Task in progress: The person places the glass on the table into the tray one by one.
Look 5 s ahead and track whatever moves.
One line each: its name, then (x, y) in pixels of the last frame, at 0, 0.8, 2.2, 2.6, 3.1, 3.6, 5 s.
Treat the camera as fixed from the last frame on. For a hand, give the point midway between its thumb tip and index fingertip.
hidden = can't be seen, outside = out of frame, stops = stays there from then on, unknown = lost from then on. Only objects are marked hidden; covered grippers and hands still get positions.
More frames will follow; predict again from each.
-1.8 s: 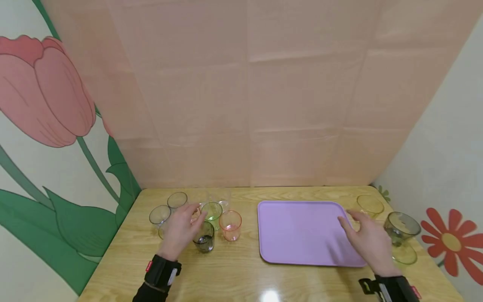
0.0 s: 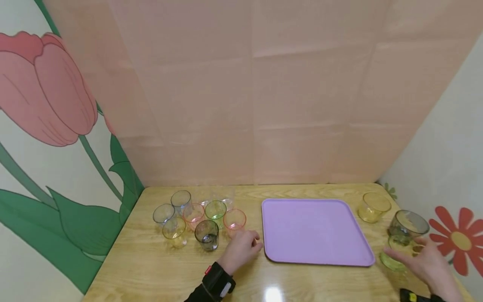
wide green glass: (397, 253) hidden (361, 221) (350, 212) (343, 203) stops

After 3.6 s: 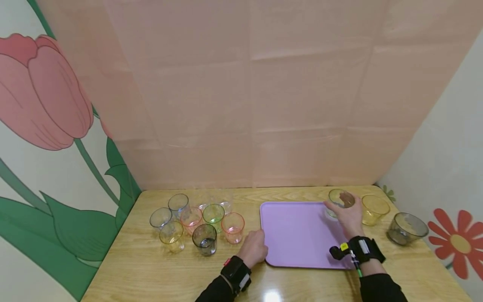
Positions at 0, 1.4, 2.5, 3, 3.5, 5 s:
right hand: (347, 196) (349, 197) (358, 196) (377, 196) (411, 204) (418, 217)

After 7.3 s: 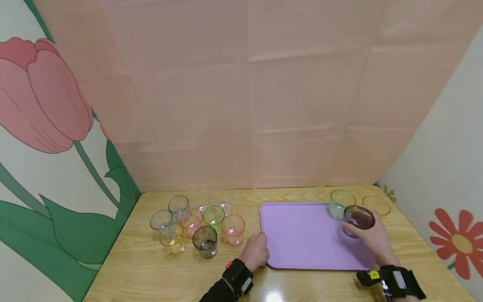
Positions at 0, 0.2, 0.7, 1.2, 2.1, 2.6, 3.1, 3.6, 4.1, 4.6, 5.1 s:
right hand: (364, 213) (363, 215) (361, 215) (360, 217) (360, 217) (360, 218) (364, 218) (375, 214) (389, 210) (402, 209) (400, 206)

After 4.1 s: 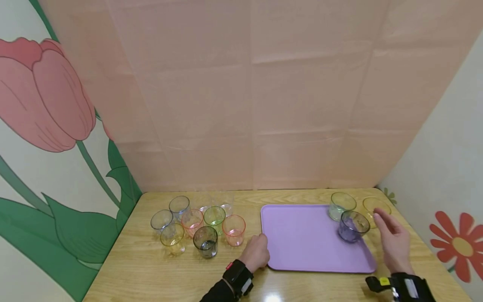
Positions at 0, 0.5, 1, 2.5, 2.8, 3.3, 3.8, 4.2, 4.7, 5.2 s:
wide yellow glass: (374, 211) (374, 211) (374, 211) (382, 212) (390, 215) (397, 219) (399, 225) (396, 233) (389, 239) (384, 245)
right hand: (389, 212) (402, 211) (400, 208) (391, 206) (399, 206) (404, 209) (408, 215) (404, 222) (397, 228) (392, 235)

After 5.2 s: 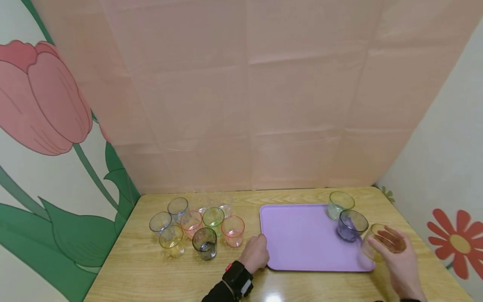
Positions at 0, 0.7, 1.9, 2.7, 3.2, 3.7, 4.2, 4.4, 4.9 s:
wide yellow glass: (383, 243) (375, 249) (367, 251) stops
right hand: (391, 233) (385, 239) (373, 246) (372, 245) (383, 238) (395, 234) (378, 241) (375, 240) (373, 241)

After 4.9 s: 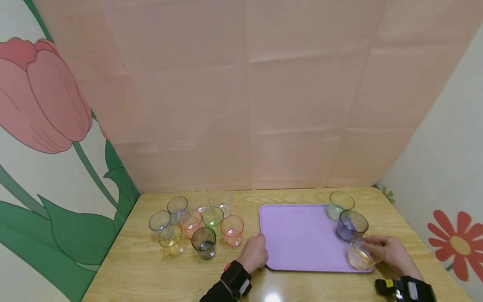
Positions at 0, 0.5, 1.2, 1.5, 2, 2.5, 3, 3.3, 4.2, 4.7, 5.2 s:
pink glass: (232, 230) (232, 230) (232, 230) (235, 230) (234, 230) (243, 227) (262, 223) (271, 220) (292, 212) (302, 210) (307, 209)
left hand: (276, 248) (278, 247) (258, 225) (252, 227) (249, 231) (259, 225) (275, 218) (288, 214) (312, 207) (321, 206) (326, 205)

